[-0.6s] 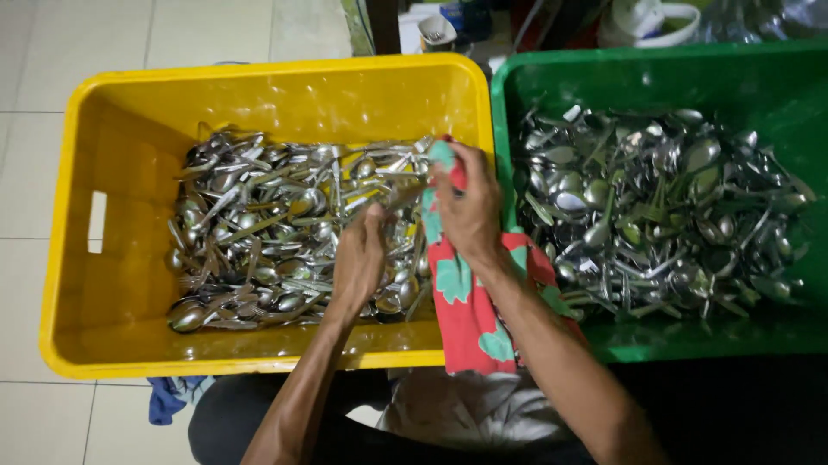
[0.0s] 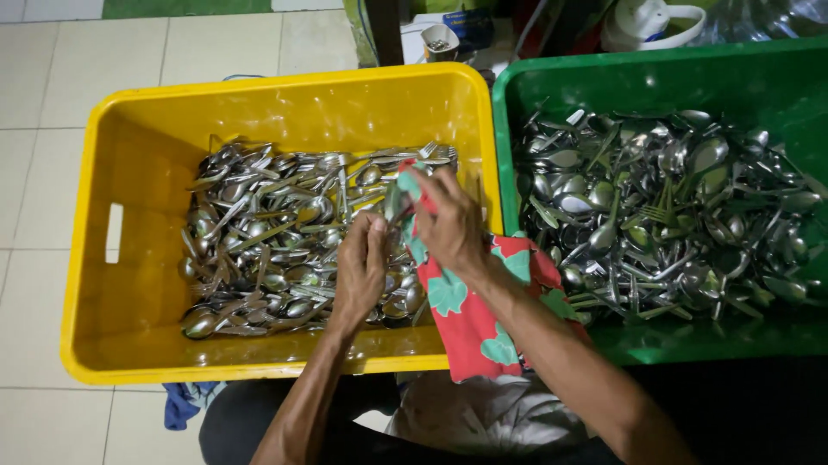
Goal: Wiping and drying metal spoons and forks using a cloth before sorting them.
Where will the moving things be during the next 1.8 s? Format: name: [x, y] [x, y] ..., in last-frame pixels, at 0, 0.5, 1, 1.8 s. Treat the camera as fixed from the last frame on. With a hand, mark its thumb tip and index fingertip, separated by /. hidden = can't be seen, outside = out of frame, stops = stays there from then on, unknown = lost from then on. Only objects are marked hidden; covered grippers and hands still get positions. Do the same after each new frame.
small bunch of metal cutlery: [391, 211] [406, 216] [398, 255] hidden
left hand: [376, 225]/[392, 235] [404, 242]/[400, 240] [374, 195]/[402, 187] [284, 188]/[310, 192]
right hand: [412, 204]/[398, 175] [408, 197]/[416, 203] [389, 214]/[389, 212] [378, 264]/[376, 260]

